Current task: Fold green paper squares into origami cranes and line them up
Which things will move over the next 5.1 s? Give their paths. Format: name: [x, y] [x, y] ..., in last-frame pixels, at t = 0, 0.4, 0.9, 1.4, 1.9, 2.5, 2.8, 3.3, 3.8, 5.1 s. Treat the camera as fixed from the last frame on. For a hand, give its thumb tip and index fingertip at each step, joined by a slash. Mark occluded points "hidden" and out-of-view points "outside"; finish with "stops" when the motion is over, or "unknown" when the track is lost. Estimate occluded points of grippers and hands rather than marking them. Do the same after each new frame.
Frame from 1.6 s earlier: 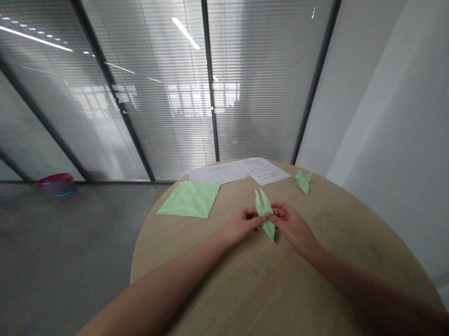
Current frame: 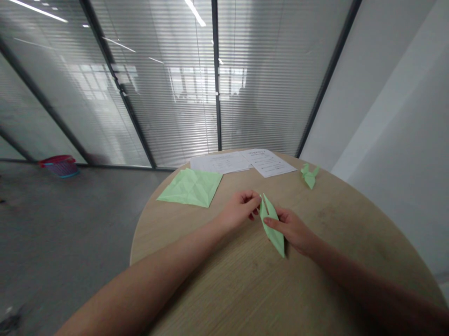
left hand: [265, 197]/[261, 208] [271, 207]/[265, 212] [268, 202]/[262, 201] [269, 205]/[260, 204] [269, 206]/[265, 209] [267, 207]/[263, 207] [267, 206]/[264, 207] [265, 204]/[263, 206] [269, 204]/[263, 199] [262, 201]/[264, 199]
right hand: [263, 220]/[260, 219] [264, 215]/[263, 218] [269, 208]/[267, 218] [271, 208]/[268, 220] [269, 211]/[273, 221] [269, 212]/[270, 220] [269, 211]/[271, 220] [268, 212]/[271, 221] [268, 211]/[269, 218] [267, 214]/[267, 221]

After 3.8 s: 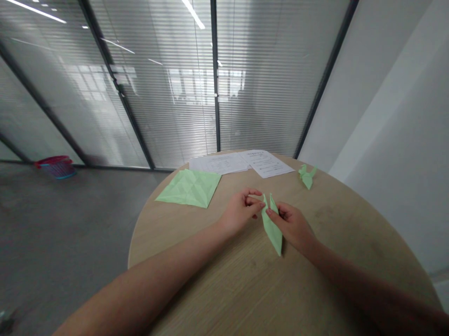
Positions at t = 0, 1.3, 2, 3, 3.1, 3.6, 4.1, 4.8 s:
green origami crane: [272, 224] [274, 229] stops
left hand: [267, 204]/[262, 199] [260, 202]/[262, 199] [262, 209]/[264, 207] [259, 207]/[260, 210] [259, 207]/[259, 210] [261, 207]/[263, 209] [264, 208]/[265, 207] [270, 209]/[270, 202]
right hand: [266, 211]/[267, 218] [265, 214]/[265, 221] [263, 220]/[265, 226] [264, 216]/[267, 224] [264, 216]/[266, 224] [265, 215]/[267, 223] [265, 214]/[270, 223] [270, 215]/[273, 223]

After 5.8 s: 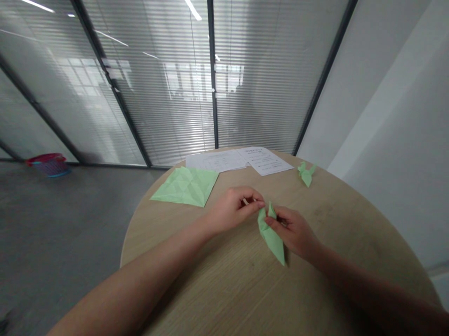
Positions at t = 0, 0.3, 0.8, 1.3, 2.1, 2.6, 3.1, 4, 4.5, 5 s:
green origami crane: [272, 233] [272, 231] [270, 232] [274, 216] [268, 207] [266, 205] [268, 216] stops
left hand: [264, 204]/[263, 208] [263, 199]/[264, 209] [262, 198]/[260, 202] [269, 219]/[271, 223] [272, 208]/[271, 209] [270, 207]/[264, 201] [264, 199]/[263, 195] [256, 200]/[257, 202] [263, 205]/[264, 205] [263, 200]/[262, 193]
right hand: [264, 219]/[271, 228] [263, 216]/[269, 226] [262, 217]/[264, 224] [269, 202]/[271, 212] [267, 208]/[275, 206] [267, 206]/[271, 216] [265, 209]/[260, 210] [262, 217]/[260, 219] [265, 215]/[268, 221] [265, 215]/[267, 220]

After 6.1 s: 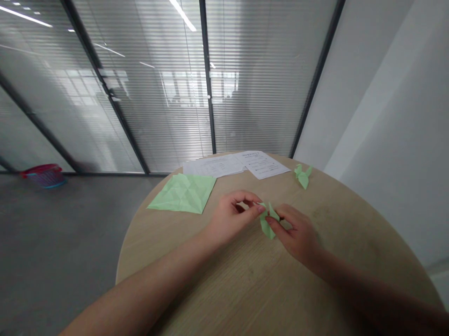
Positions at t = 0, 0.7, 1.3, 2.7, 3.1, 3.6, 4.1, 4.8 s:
green origami crane: [269, 222] [269, 221] [271, 225] [282, 238] [284, 237] [287, 240] stops
left hand: [265, 207]/[262, 206] [264, 207]/[261, 206] [269, 209]/[263, 205] [266, 218]/[270, 223] [267, 222]/[272, 228] [272, 233]/[279, 232] stops
right hand: [268, 217]/[272, 226] [269, 218]/[273, 227] [268, 220]/[265, 214] [268, 225]/[268, 231] [271, 226]/[272, 233] [275, 232]/[276, 236] [278, 230]/[279, 238] [280, 229]/[282, 239]

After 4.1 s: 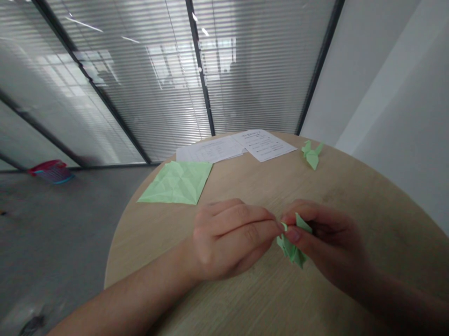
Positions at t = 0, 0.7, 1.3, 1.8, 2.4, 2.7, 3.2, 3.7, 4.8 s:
green origami crane: [293, 243] [293, 243] [293, 234] [294, 235] [290, 230] [292, 231] [274, 218] [268, 214] [267, 200]
left hand: [274, 236]/[290, 235] [273, 233]/[286, 233] [288, 223]/[285, 223] [290, 226]/[283, 229] [273, 206]/[273, 210] [273, 204]/[274, 204] [258, 190]/[257, 196] [258, 189]/[256, 195] [263, 201]/[261, 203]
right hand: [282, 229]/[283, 236] [284, 227]/[286, 238] [287, 220]/[285, 224] [288, 222]/[289, 230] [278, 204]/[278, 210] [277, 203]/[278, 209] [267, 208]/[260, 204] [261, 212]/[259, 205] [268, 198]/[268, 204]

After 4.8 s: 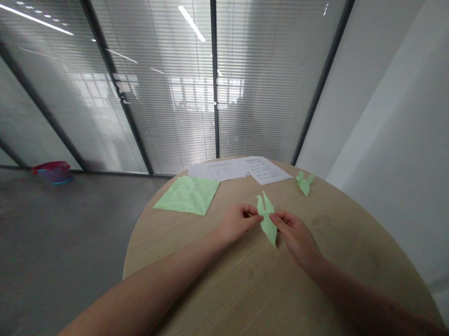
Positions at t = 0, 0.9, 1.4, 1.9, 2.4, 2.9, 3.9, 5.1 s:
green origami crane: [267, 217] [266, 210] [264, 208] [267, 211] [269, 211] [261, 204] [265, 215] [263, 222]
left hand: [264, 217]/[261, 220] [266, 215]/[261, 220] [267, 220]/[258, 228] [268, 227]/[258, 232] [270, 236]/[259, 243] [256, 222]/[253, 229] [269, 225]/[266, 231] [252, 232]/[254, 225]
right hand: [268, 215]/[268, 221] [266, 215]/[263, 221] [265, 217]/[264, 225] [268, 216]/[269, 225] [271, 214]/[272, 224] [267, 217]/[266, 214] [267, 216]/[264, 212] [265, 224]/[263, 214]

